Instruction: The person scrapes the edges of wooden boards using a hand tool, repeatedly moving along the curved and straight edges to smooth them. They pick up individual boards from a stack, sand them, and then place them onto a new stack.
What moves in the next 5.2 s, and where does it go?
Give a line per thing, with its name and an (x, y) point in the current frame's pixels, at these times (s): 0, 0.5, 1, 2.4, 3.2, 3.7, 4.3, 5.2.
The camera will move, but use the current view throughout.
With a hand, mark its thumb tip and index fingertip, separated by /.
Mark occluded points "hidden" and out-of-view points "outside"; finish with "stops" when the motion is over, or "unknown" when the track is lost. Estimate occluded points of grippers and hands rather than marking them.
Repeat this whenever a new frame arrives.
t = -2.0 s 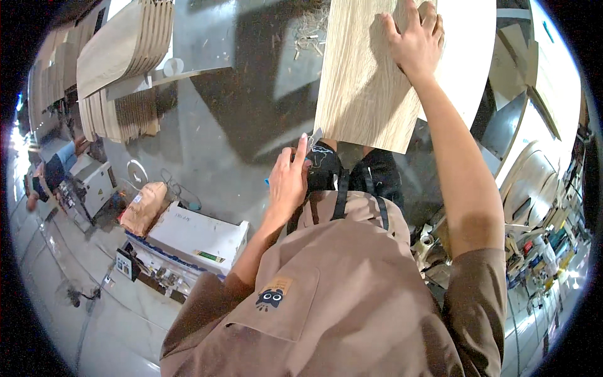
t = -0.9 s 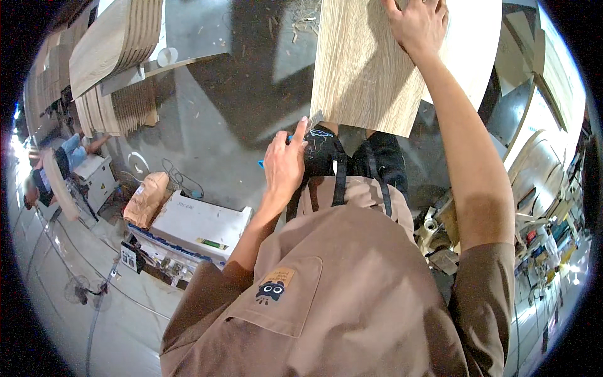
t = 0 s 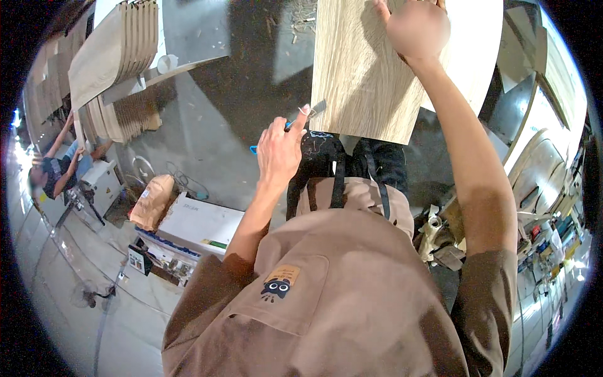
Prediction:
blue-handled scraper knife: (288, 126) (287, 56) outside (289, 13) (291, 13) outside outside outside
wooden board with rounded corner: (372, 45) (375, 26) outside (375, 10) (376, 11) (376, 13) (378, 10) (388, 17)
left hand: (299, 132)/(305, 107) (298, 64)/(305, 38) outside (305, 18)/outside (305, 19)/outside outside outside outside
right hand: (381, 4)/outside (370, 5)/outside (367, 10)/outside (377, 7)/outside (376, 8)/outside (378, 6)/outside (378, 11)/outside (396, 37)/outside

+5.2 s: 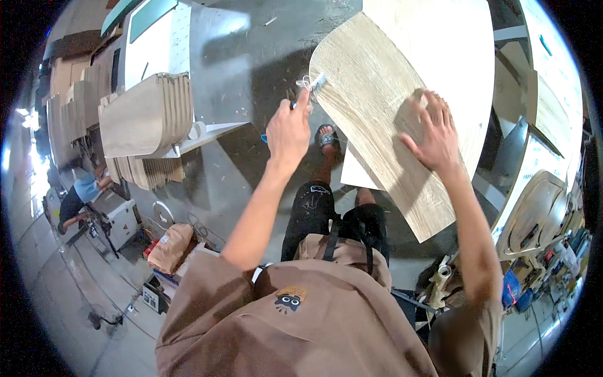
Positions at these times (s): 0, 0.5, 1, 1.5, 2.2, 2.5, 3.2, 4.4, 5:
blue-handled scraper knife: (294, 106) (291, 97) (302, 39) outside (273, 117) (307, 129) (291, 87) (290, 157) (297, 227)
wooden board with rounded corner: (391, 118) (387, 115) (390, 112) (387, 109) (374, 107) (363, 109) (372, 113) (368, 158) (377, 135)
left hand: (307, 106)/(304, 89) (305, 97)/(304, 78) (314, 47)/(327, 34) (331, 6)/outside (286, 115)/(280, 107) (324, 131)/(316, 123) (298, 82)/(301, 84) (298, 166)/(321, 155) (311, 228)/(310, 224)
right hand: (398, 136)/(404, 99) (379, 97)/(414, 70) (376, 99)/(414, 72) (373, 97)/(414, 71) (363, 70)/(411, 63) (378, 93)/(412, 76) (378, 122)/(400, 91) (371, 118)/(388, 88) (372, 121)/(394, 83)

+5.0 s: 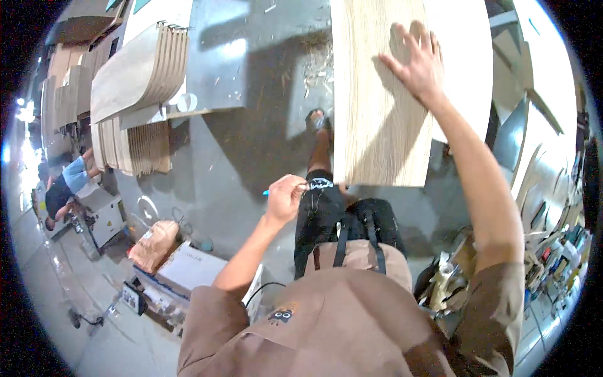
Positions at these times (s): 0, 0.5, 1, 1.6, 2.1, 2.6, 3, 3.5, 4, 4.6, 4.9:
blue-handled scraper knife: (293, 188) (312, 72) (291, 8) (292, 11) outside outside outside (286, 50) (298, 57) (298, 40) (276, 3)
wooden board with rounded corner: (383, 74) (380, 55) (391, 49) (385, 44) (387, 40) (387, 38) (387, 39) (383, 38) (382, 43) (391, 62) (367, 57)
left hand: (310, 189)/(309, 185) (335, 73)/(329, 71) (311, 1)/(307, 5) (314, 11)/(310, 7) outside outside outside (305, 61)/(327, 51) (315, 60)/(333, 45) (306, 28)/(308, 17) outside
right hand: (377, 57)/(396, 22) (380, 67)/(395, 30) (410, 79)/(403, 42) (389, 43)/(406, 15) (386, 45)/(406, 17) (387, 42)/(408, 17) (388, 44)/(407, 16) (391, 42)/(406, 14) (392, 41)/(405, 11) (422, 93)/(434, 59) (388, 85)/(409, 56)

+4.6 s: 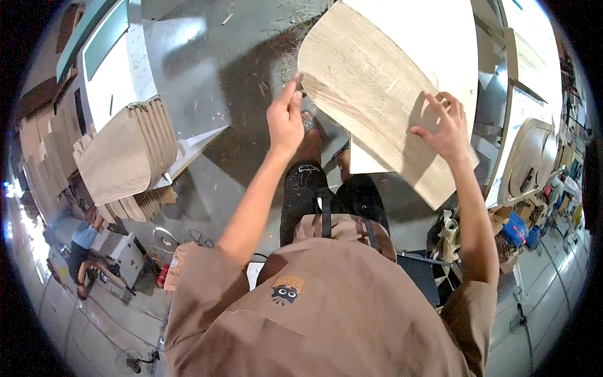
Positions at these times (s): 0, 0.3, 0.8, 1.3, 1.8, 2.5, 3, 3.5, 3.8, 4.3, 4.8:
blue-handled scraper knife: (291, 106) (254, 62) (326, 185) (334, 229) (339, 252) (480, 153) (488, 160) (462, 184) (406, 234) (364, 264) (324, 273)
wooden board with rounded corner: (382, 99) (361, 106) (387, 157) (393, 181) (430, 201) (544, 130) (543, 88) (536, 70) (533, 67) (534, 72) (534, 72)
left hand: (295, 90)/(294, 73) (274, 46)/(281, 30) (344, 185)/(360, 176) (345, 214)/(342, 203) (347, 225)/(347, 230) (489, 147)/(482, 149) (494, 155)/(493, 141) (474, 168)/(472, 156) (414, 216)/(405, 210) (337, 269)/(340, 264) (313, 271)/(315, 268)
right hand: (413, 129)/(424, 92) (382, 130)/(401, 100) (382, 120)/(402, 94) (402, 154)/(418, 138) (414, 167)/(402, 165) (518, 133)/(508, 135) (519, 90)/(511, 96) (516, 64)/(513, 65) (517, 61)/(516, 74) (329, 142)/(324, 125) (160, 132)/(170, 124)

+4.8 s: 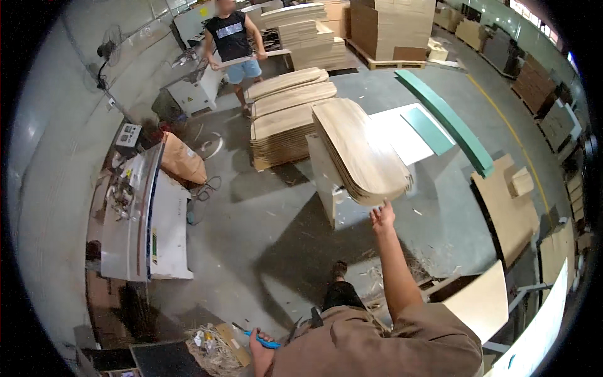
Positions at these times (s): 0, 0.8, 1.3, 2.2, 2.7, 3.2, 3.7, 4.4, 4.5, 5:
blue-handled scraper knife: (256, 337) (278, 172) (306, 117) (274, 201) (326, 231) (373, 282) (379, 283) (386, 291) (385, 293) (384, 298)
wooden board with rounded corner: (360, 146) (362, 136) (350, 135) (363, 215) (385, 282) (416, 329) (429, 334) (435, 339) (436, 337) (442, 326)
left hand: (255, 327)/(260, 328) (287, 171)/(287, 177) (314, 117)/(312, 121) (283, 193)/(276, 188) (338, 236)/(332, 238) (381, 287)/(372, 274) (383, 290)/(377, 286) (385, 297)/(379, 291) (385, 298)/(379, 292) (383, 302)/(378, 298)
right hand: (387, 197)/(383, 200) (396, 184)/(390, 182) (377, 198)/(381, 197) (419, 277)/(421, 270) (407, 368)/(407, 360) outside outside (435, 311)/(452, 312) stops

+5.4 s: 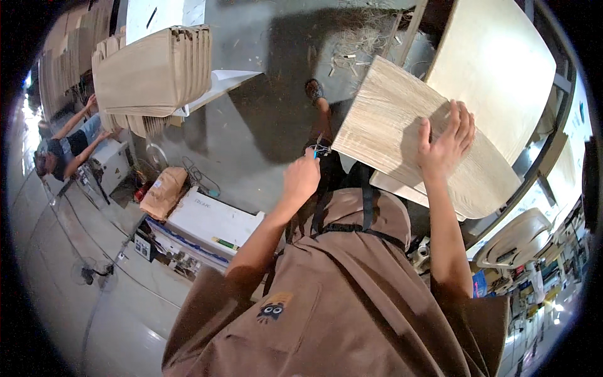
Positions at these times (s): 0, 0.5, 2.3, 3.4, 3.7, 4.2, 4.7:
blue-handled scraper knife: (316, 154) (328, 149) (311, 157) (288, 136) (307, 143) (349, 170) (341, 178)
wooden board with rounded corner: (424, 137) (417, 137) (356, 141) (417, 125) (414, 124) (431, 113) (426, 113)
left hand: (319, 160)/(311, 160) (339, 144)/(341, 147) (338, 158)/(323, 138) (308, 140)/(303, 139) (322, 144)/(317, 141) (363, 170)/(357, 170) (354, 178)/(350, 174)

